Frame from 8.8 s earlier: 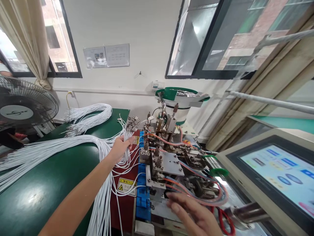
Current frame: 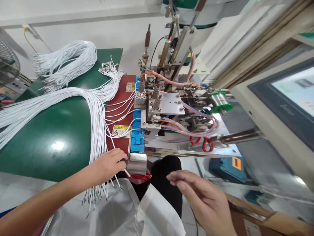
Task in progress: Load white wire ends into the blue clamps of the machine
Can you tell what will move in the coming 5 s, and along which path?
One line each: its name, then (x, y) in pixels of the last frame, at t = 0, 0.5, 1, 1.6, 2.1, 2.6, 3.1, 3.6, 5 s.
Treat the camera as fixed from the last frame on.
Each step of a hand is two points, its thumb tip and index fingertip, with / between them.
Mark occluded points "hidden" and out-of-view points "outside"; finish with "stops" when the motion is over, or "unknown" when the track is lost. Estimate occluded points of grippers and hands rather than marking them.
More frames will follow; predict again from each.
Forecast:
white wire: (125, 170) (139, 147) (135, 140) (133, 137) (133, 138) (134, 138) (135, 141) (135, 143) (137, 142)
left hand: (124, 166)/(126, 169) (140, 148)/(142, 145) (137, 142)/(140, 146) (137, 138)/(138, 144) (137, 138)/(135, 146) (136, 140)/(139, 146) (136, 145)/(135, 153) (138, 145)/(140, 150) (138, 144)/(141, 143)
right hand: (177, 182)/(171, 178) (150, 147)/(147, 146) (143, 143)/(140, 141) (141, 138)/(139, 140) (141, 137)/(139, 141) (142, 138)/(141, 142) (142, 142)/(143, 147) (142, 141)/(142, 143) (146, 142)/(145, 145)

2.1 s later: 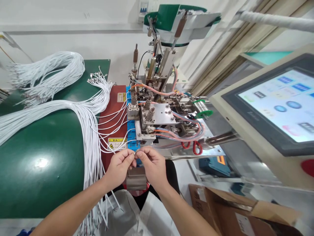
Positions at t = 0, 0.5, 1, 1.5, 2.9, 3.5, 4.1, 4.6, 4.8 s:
left hand: (135, 154)/(134, 162) (135, 156)/(138, 161) (135, 160)/(135, 169) (137, 160)/(139, 165) (137, 159)/(139, 157) (128, 151)/(133, 154) stops
right hand: (139, 151)/(138, 157) (140, 154)/(140, 158) (141, 157)/(142, 163) (141, 156)/(140, 158) (145, 156)/(143, 159) (145, 153)/(145, 157) (142, 147)/(144, 156) (143, 148)/(144, 152) (144, 150)/(145, 154)

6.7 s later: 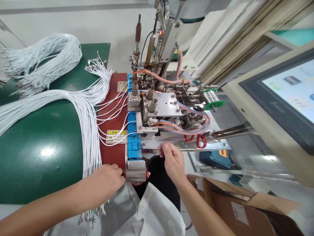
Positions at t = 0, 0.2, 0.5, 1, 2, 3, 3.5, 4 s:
white wire: (114, 184) (110, 188) (141, 162) (143, 153) (140, 152) (135, 153) (136, 149) (136, 149)
left hand: (112, 185)/(117, 194) (112, 185)/(112, 196) (134, 161)/(143, 160) (142, 155)/(146, 150) (140, 152)/(141, 155) (138, 155)/(138, 157) (138, 151)/(136, 154) (138, 149)/(136, 153)
right hand: (165, 144)/(160, 153) (163, 146)/(158, 156) (161, 154)/(152, 159) (156, 150)/(147, 149) (147, 149)/(145, 154) (144, 152)/(142, 156) (144, 152)/(144, 157) (144, 149)/(144, 154)

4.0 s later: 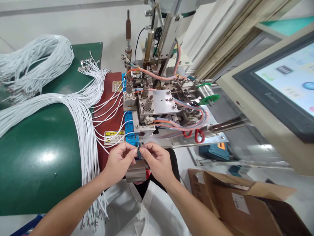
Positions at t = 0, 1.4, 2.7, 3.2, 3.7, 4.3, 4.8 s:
white wire: (134, 149) (134, 148) (133, 147) (130, 138) (130, 133) stops
white wire: hidden hidden hidden hidden (126, 195) (145, 155) (141, 154)
left hand: (136, 150)/(135, 154) (129, 149)/(134, 149) (127, 148)/(131, 148) (125, 150)/(131, 144) (121, 184)/(120, 193) (143, 155)/(148, 149) (143, 154)/(147, 154)
right hand: (142, 148)/(143, 154) (146, 146)/(143, 149) (143, 141)/(145, 150) (152, 138)/(151, 147) (159, 144)/(156, 154) (161, 150)/(151, 149) (150, 150)/(147, 155)

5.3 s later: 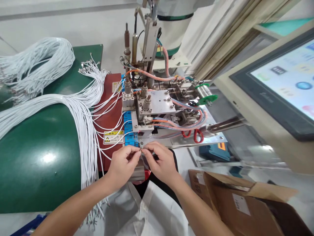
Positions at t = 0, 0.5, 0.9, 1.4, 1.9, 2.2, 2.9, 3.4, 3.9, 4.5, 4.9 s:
white wire: (136, 151) (135, 151) (134, 148) (133, 150) (133, 148) (134, 153) (135, 148) (134, 147) stops
left hand: (139, 152)/(141, 153) (137, 152)/(139, 153) (137, 149)/(138, 150) (135, 151)/(138, 153) (134, 151)/(136, 151) (135, 154)/(139, 155) (138, 151)/(139, 147) (129, 148)/(133, 147) (125, 145)/(131, 147) stops
right hand: (145, 150)/(142, 153) (143, 149)/(143, 154) (142, 147)/(141, 152) (141, 150)/(140, 153) (140, 147)/(139, 152) (141, 150)/(142, 155) (141, 148)/(142, 151) (144, 146)/(143, 149) (144, 144)/(143, 148) (143, 145)/(143, 149) (140, 140)/(145, 149)

